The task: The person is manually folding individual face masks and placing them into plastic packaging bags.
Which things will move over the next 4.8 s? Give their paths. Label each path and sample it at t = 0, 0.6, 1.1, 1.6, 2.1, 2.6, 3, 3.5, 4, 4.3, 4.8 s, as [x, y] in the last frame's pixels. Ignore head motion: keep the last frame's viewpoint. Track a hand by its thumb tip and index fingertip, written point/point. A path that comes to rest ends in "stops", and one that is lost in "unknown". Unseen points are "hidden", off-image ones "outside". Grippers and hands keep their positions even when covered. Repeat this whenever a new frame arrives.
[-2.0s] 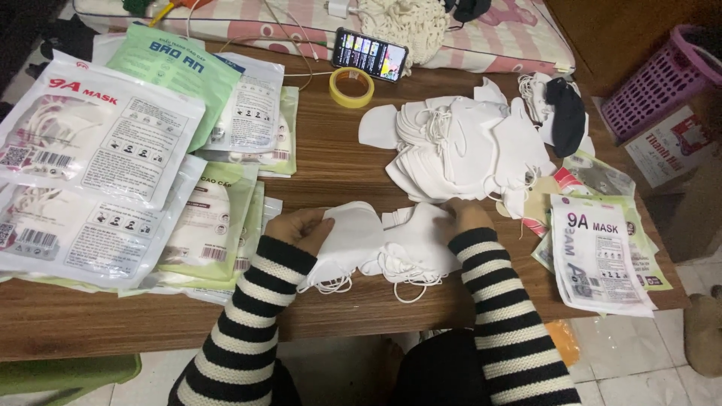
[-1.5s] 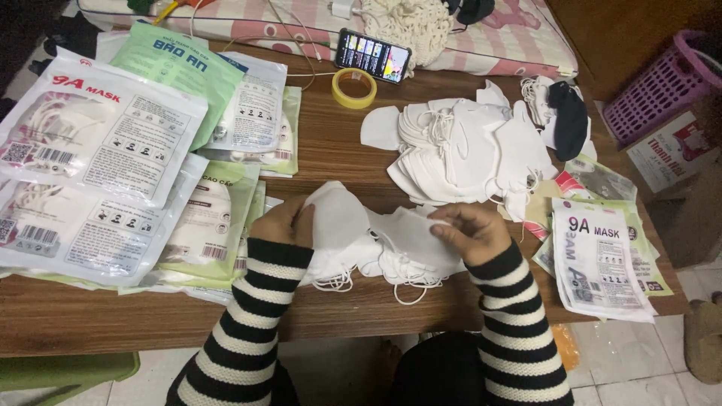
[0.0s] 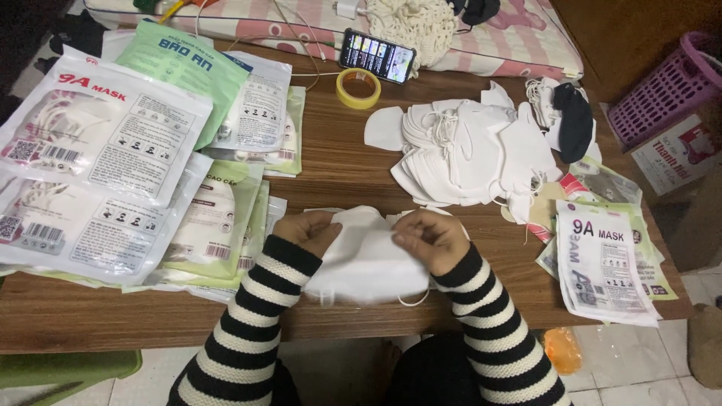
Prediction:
bunch of white face masks: [344, 242] [350, 261] [353, 244] [350, 232] [346, 227] [339, 224] [347, 234] [354, 239] [354, 236] [352, 236] [345, 227]
white face mask: hidden [443, 235] [443, 235] [443, 235] [425, 238] [424, 230] [367, 257] hidden hidden hidden hidden
white face mask: hidden hidden hidden hidden hidden hidden hidden [419, 246] [419, 246] [424, 241] [393, 256]
left hand: [333, 226]/[338, 224] [354, 238]/[355, 229] [343, 223]/[341, 210] [329, 227]/[343, 219] [326, 222]/[338, 217] [325, 216]/[326, 215] [351, 231]/[353, 228] [344, 227]/[343, 232] [336, 221]/[336, 226] [335, 220]/[335, 225] [335, 218]/[330, 219]
right hand: [388, 240]/[388, 231] [377, 233]/[376, 227] [359, 246]/[366, 219] [405, 222]/[408, 206] [434, 239]/[451, 209] [446, 207]/[450, 200] [385, 231]/[388, 225] [405, 223]/[404, 214] [431, 236]/[445, 208] [433, 235]/[446, 208] [419, 225]/[426, 216]

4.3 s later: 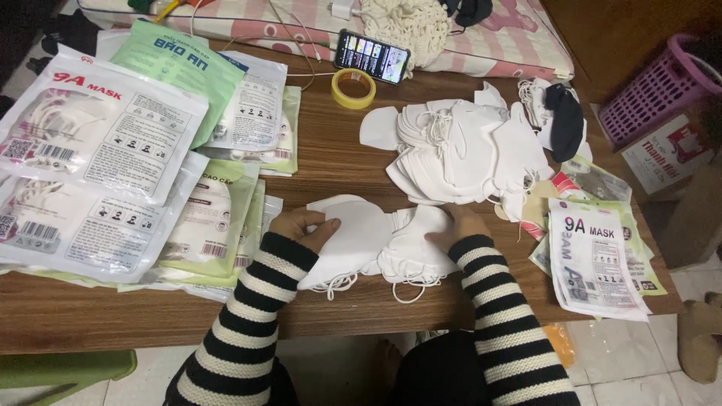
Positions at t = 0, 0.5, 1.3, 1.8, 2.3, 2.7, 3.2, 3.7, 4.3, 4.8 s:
bunch of white face masks: [349, 235] [341, 225] [351, 246] [352, 246] [339, 240] [334, 245] [340, 235] [310, 215] [318, 266] [311, 227]
white face mask: [420, 238] [390, 250] [356, 260] hidden hidden hidden hidden hidden hidden hidden
white face mask: hidden hidden [429, 245] [429, 245] [429, 245] [429, 245] [463, 297] [580, 369] outside hidden
left hand: [331, 218]/[332, 223] [332, 217]/[327, 218] [351, 231]/[348, 233] [347, 228]/[345, 230] [328, 222]/[325, 225] [325, 224]/[321, 227] [323, 214]/[318, 217] [290, 206]/[293, 200] [312, 246]/[317, 240] [297, 218]/[300, 229]
right hand: [428, 233]/[441, 207] [414, 223]/[421, 214] [369, 231]/[374, 230] [375, 227]/[377, 219] [427, 240]/[443, 218] [427, 241]/[443, 218] [435, 236]/[444, 217] [451, 201]/[454, 195] [346, 236]/[348, 231] [412, 232]/[419, 225]

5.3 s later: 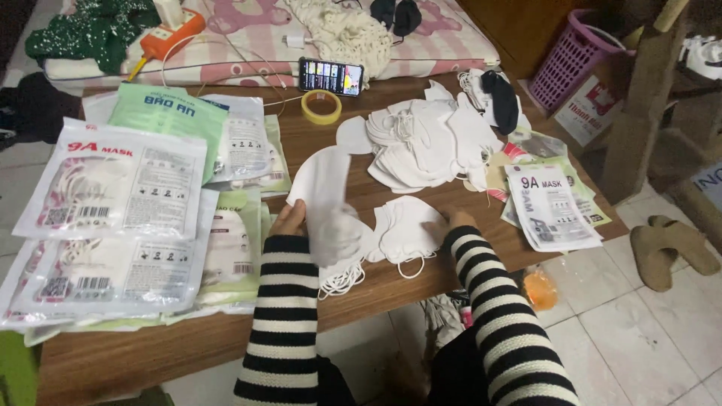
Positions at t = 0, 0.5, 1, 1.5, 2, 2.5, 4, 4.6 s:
bunch of white face masks: [319, 201] [341, 208] [337, 217] [367, 236] [367, 237] [349, 217] [369, 242] [351, 222]
white face mask: [408, 227] [414, 216] [417, 205] [386, 219] hidden hidden hidden hidden
white face mask: hidden hidden hidden [464, 150] [464, 150] [464, 150] [422, 187] hidden
left hand: [307, 197]/[304, 196] [310, 201]/[313, 199] [315, 216]/[316, 225] [352, 227]/[353, 221] [354, 223]/[356, 218] [317, 207]/[320, 206] [360, 229]/[361, 223] [332, 206]/[329, 214]
right hand: [428, 223]/[440, 211] [423, 211]/[426, 204] [417, 194]/[414, 187] [383, 211]/[381, 207] [385, 211]/[384, 204] [417, 219]/[422, 203] [377, 213]/[379, 208] [416, 217]/[421, 199]

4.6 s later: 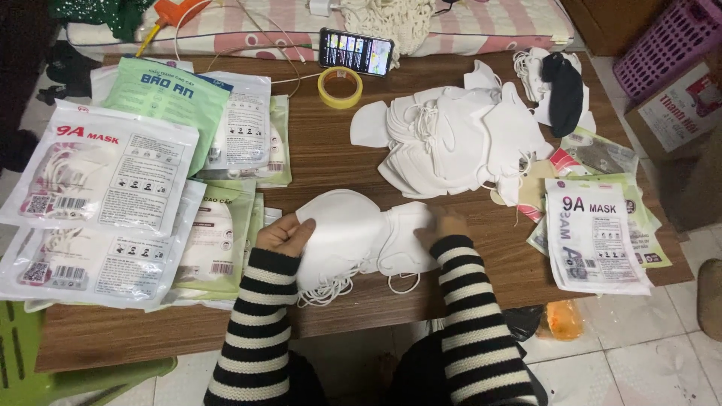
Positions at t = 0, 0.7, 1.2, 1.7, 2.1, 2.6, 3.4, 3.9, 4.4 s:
bunch of white face masks: [338, 233] [336, 234] [353, 258] [353, 260] [332, 231] [316, 219] [332, 231] [348, 245] [351, 249]
white face mask: [407, 237] [390, 282] [351, 262] hidden hidden hidden hidden hidden hidden
white face mask: hidden [407, 224] [407, 224] [407, 224] [407, 224] [407, 224] [399, 232] [348, 252] hidden
left hand: [318, 216]/[317, 222] [318, 219]/[319, 221] [341, 241]/[345, 236] [344, 243]/[348, 236] [314, 219]/[314, 210] [290, 215]/[291, 209] [305, 223]/[307, 223] [328, 229]/[328, 229] [337, 235]/[339, 231]
right hand: [420, 230]/[431, 209] [401, 246]/[405, 240] [370, 232]/[376, 226] [365, 232]/[370, 226] [413, 218]/[419, 210] [412, 232]/[433, 200] [421, 220]/[434, 198] [377, 225]/[383, 223] [367, 228]/[375, 220]

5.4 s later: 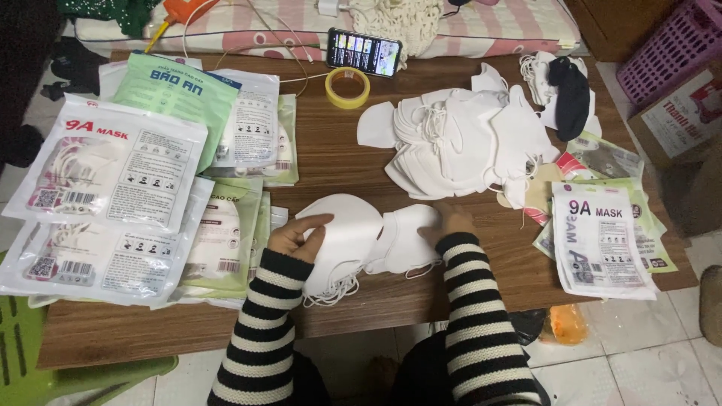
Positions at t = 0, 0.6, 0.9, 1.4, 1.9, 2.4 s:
bunch of white face masks: [341, 235] [339, 237] [337, 234] [343, 240] [354, 251] [352, 256]
white face mask: [407, 237] [390, 242] [375, 239] [315, 263] [290, 259] hidden
left hand: [327, 219]/[328, 224] [334, 215]/[325, 231] [322, 225]/[329, 218] [342, 231]/[345, 224] [343, 234]/[349, 233] [340, 230]/[345, 229]
right hand: [422, 232]/[434, 207] [418, 230]/[430, 214] [427, 221]/[437, 209] [383, 244]/[385, 221] [374, 231]/[383, 214] [361, 231]/[367, 214]

